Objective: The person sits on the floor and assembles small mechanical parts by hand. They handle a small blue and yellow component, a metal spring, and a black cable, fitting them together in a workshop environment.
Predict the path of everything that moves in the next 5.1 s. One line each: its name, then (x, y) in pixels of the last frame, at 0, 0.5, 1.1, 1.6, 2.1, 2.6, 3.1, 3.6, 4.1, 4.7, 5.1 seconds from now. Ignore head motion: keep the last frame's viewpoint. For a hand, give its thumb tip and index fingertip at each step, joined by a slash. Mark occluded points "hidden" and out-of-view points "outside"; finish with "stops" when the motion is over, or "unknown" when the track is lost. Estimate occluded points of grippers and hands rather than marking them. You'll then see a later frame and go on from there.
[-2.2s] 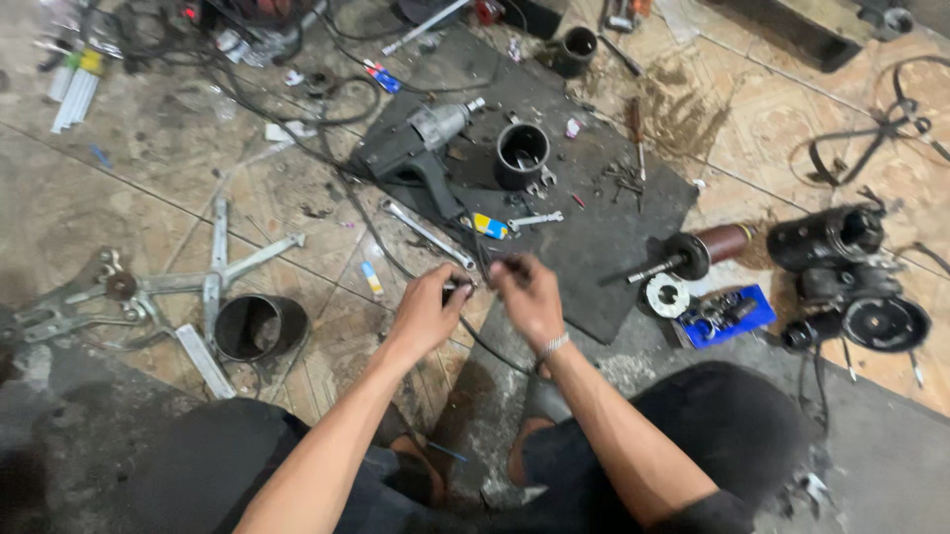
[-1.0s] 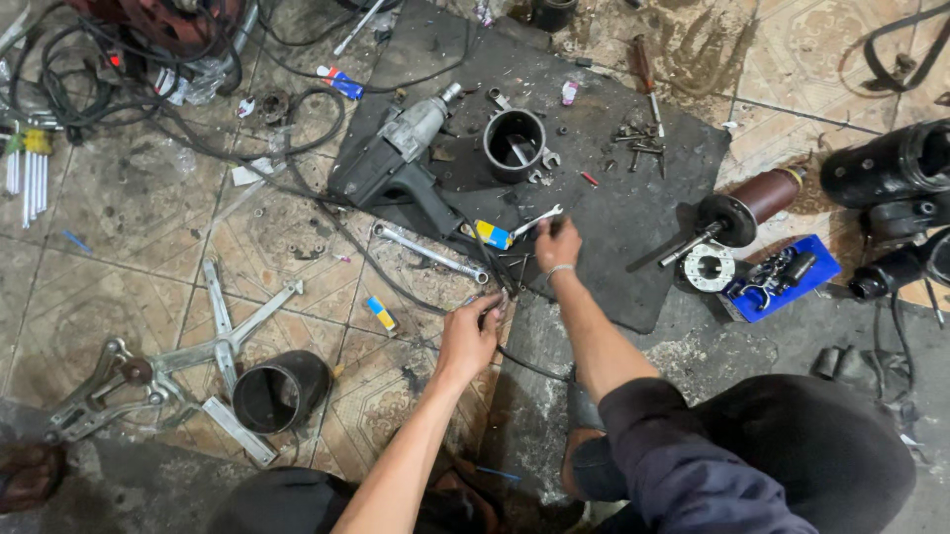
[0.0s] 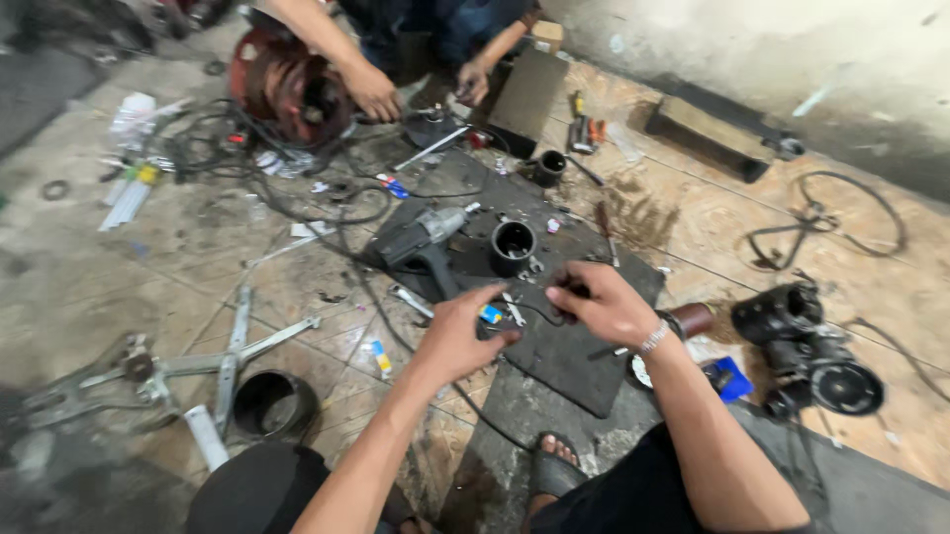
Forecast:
thin black cable: (543, 314) (507, 309) (478, 327) (477, 324) (470, 354) (448, 341) (449, 299) (455, 290) (463, 298) (425, 320) (412, 347)
small dark metal part: (576, 289) (549, 291) (508, 313) (499, 317) (496, 349) (484, 345) hidden hidden hidden hidden hidden
left hand: (515, 334)/(501, 285) (485, 315)/(479, 313) (451, 318)/(457, 335) (465, 328)/(467, 340) (456, 325)/(459, 330) (421, 306)/(432, 302) (381, 299)/(379, 291) (391, 301)/(392, 284) (403, 307)/(408, 293) (363, 296)/(366, 282) (334, 289)/(334, 274)
right hand: (546, 292)/(548, 296) (529, 295)/(528, 303) (500, 321)/(510, 323) (511, 330)/(503, 310) (516, 346)/(488, 340) (498, 343)/(485, 345) (525, 300)/(513, 310) (522, 302)/(509, 313) (528, 287)/(497, 314) (489, 345)/(478, 348) (481, 392)/(451, 376)

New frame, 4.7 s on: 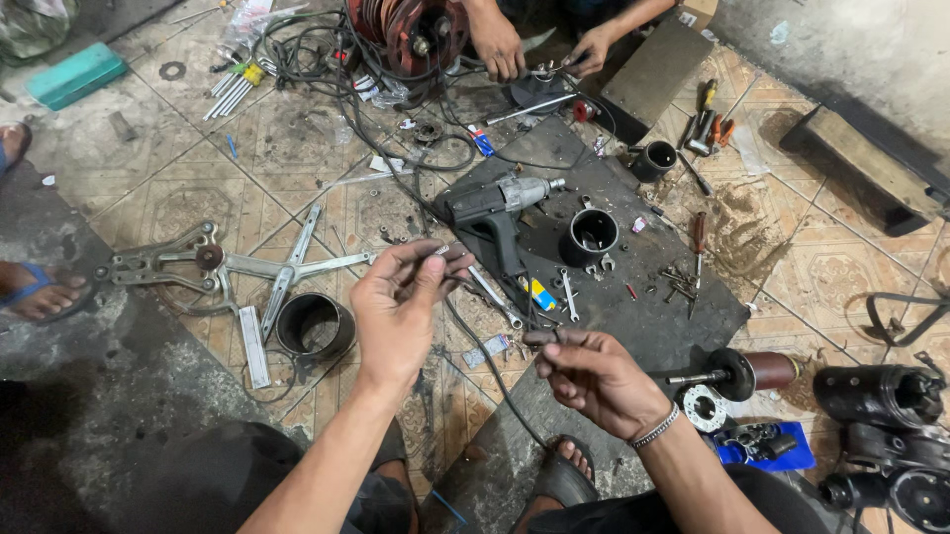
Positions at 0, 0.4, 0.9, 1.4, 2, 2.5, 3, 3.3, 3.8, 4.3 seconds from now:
thin black cable: (493, 303) (472, 328) (462, 316) (475, 318) (521, 332) (514, 333) (512, 325) (514, 327) (492, 264) (488, 268)
left hand: (436, 261)/(443, 247) (408, 245)/(411, 229) (399, 238)/(400, 229) (418, 248)/(415, 239) (498, 301)/(510, 296) (491, 301)/(500, 292) (483, 292)/(492, 283) (481, 290)/(489, 281) (510, 318)/(518, 309) (513, 331)/(518, 322)
right hand: (552, 347)/(539, 346) (533, 397)/(504, 368) (535, 375)/(505, 363) (580, 326)/(557, 328) (537, 358)/(513, 337) (535, 356)/(511, 363) (534, 353)/(506, 356) (545, 339)/(511, 355) (540, 341)/(517, 366) (534, 354)/(531, 388)

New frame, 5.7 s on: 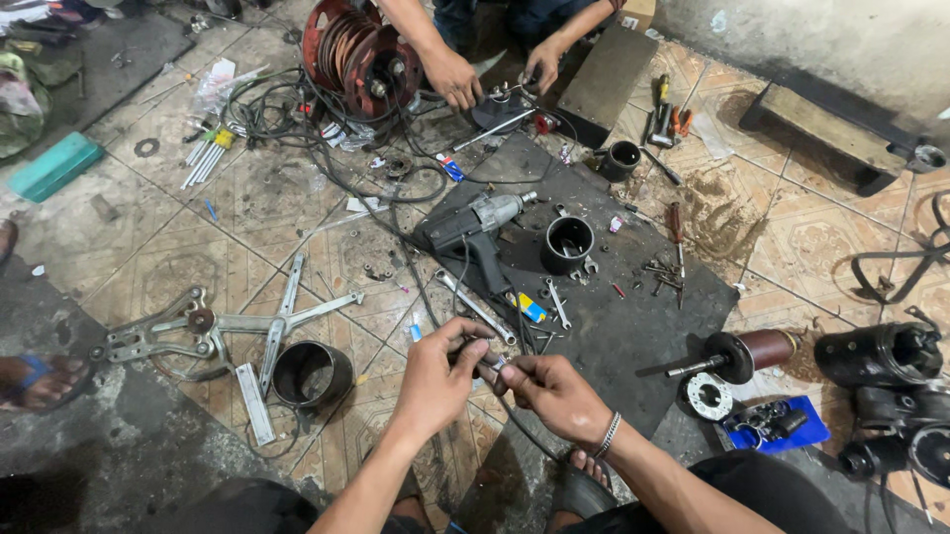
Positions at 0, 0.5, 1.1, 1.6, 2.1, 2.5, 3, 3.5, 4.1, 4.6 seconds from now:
thin black cable: (462, 276) (461, 281) (481, 396) (507, 355) (500, 367) (504, 368) (507, 380) (505, 362) (499, 335) (384, 364)
small dark metal part: (497, 362) (499, 352) (501, 350) (504, 358) (497, 367) (501, 368) (510, 380) (496, 362) (470, 335) (496, 343)
left hand: (484, 346)/(487, 340) (483, 336)/(485, 329) (489, 343)/(495, 335) (499, 357)/(503, 347) (499, 370)/(498, 365) (503, 368)/(500, 361) (505, 383)/(505, 371) (490, 354)/(488, 343) (474, 335)/(472, 324) (489, 346)/(486, 336)
right hand: (503, 374)/(500, 394) (508, 362)/(500, 385) (512, 354)/(516, 336) (515, 367)/(509, 355) (510, 378)/(520, 382) (513, 378)/(521, 379) (523, 392)/(523, 389) (533, 355)/(535, 351) (578, 307)/(556, 324) (557, 321)/(534, 329)

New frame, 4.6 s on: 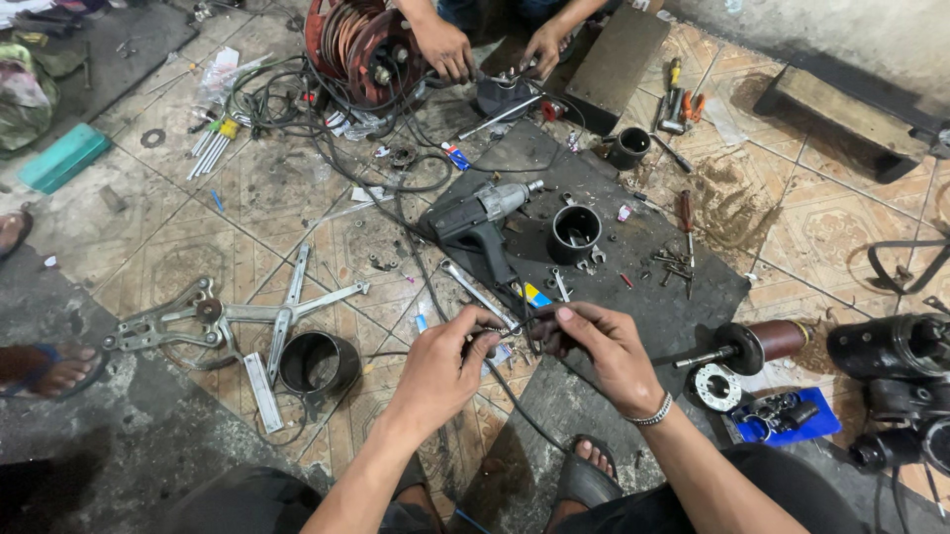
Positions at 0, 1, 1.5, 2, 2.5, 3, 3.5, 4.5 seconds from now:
thin black cable: (389, 355) (396, 363) (398, 364) (387, 359) (378, 358) (382, 342) (382, 341) (393, 393)
small dark metal part: (502, 334) (516, 342) (518, 341) (513, 341) (512, 344) (514, 353) (512, 353) (519, 345)
left hand: (494, 336)/(492, 326) (498, 343)/(501, 329) (499, 350)/(508, 335) (496, 341)/(500, 330) (496, 345)/(501, 332) (498, 350)/(500, 337) (498, 349)/(499, 335) (512, 349)/(509, 339)
right hand: (564, 311)/(541, 319) (535, 332)/(538, 356) (532, 331)/(537, 357) (521, 338)/(517, 351) (529, 351)/(522, 341) (534, 356)/(527, 363) (539, 350)/(544, 363) (528, 351)/(531, 366)

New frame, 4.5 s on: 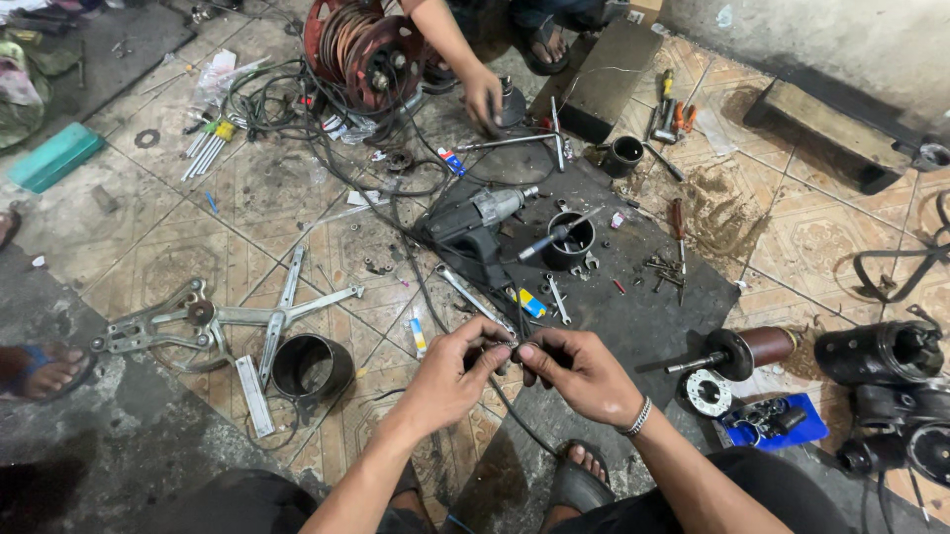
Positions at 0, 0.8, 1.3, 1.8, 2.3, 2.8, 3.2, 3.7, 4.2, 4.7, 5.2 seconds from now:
thin black cable: (387, 395) (385, 364) (508, 342) (517, 307) (527, 332) (559, 395) (541, 404) (529, 400) (518, 400) (517, 398) (515, 406)
small dark metal part: (514, 347) (510, 348) (508, 342) (517, 331) (527, 332) (524, 337) (525, 340) (531, 344) (533, 346) (526, 338) (526, 347)
left hand: (507, 351)/(504, 342) (497, 348)/(497, 338) (495, 339)/(495, 325) (511, 337)/(508, 330) (512, 342)/(515, 338) (517, 346)/(516, 335) (515, 349)/(516, 337) (523, 359)/(519, 350) (527, 362)/(526, 353) (517, 351)/(518, 344) (520, 359)/(523, 354)
right hand: (522, 353)/(525, 369) (519, 358)/(520, 384) (520, 348)/(520, 374) (534, 335)/(526, 337) (545, 333)/(543, 341) (534, 338)/(527, 324) (530, 354)/(528, 343) (533, 352)/(537, 344) (534, 349)/(558, 346) (527, 352)/(544, 312) (526, 363)/(533, 342)

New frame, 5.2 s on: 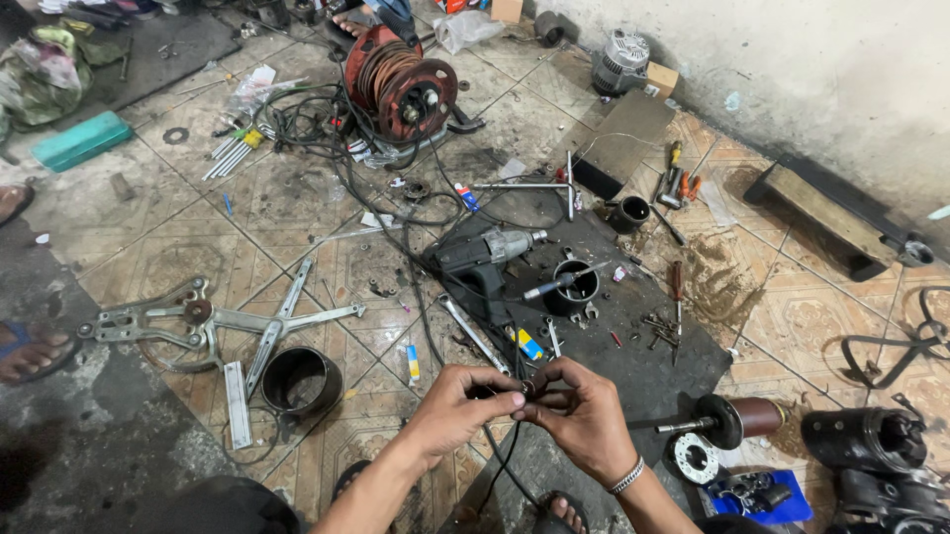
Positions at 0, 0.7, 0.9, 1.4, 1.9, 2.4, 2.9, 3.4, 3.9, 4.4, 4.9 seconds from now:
thin black cable: (509, 448) (499, 447) (501, 444) (542, 444) (556, 446) (538, 436) (526, 447) (512, 446) (513, 450) (518, 452) (530, 455)
small dark metal part: (527, 390) (529, 387) (529, 383) (515, 385) (515, 377) (523, 371) (528, 380) (522, 377) stops
left hand: (520, 401)/(522, 397) (519, 391)/(524, 385) (519, 385)/(524, 381) (508, 376)/(512, 368) (506, 371)/(513, 359) (512, 371)/(520, 362) (516, 384)/(523, 377) (512, 380)/(518, 370) (515, 384)/(519, 373) (512, 378)/(516, 367) (510, 379)/(513, 366)
right hand: (525, 406)/(534, 385) (523, 402)/(536, 381) (520, 399)/(534, 379) (520, 397)/(525, 384) (521, 392)/(523, 384) (529, 385)/(531, 373) (528, 393)/(532, 381) stops

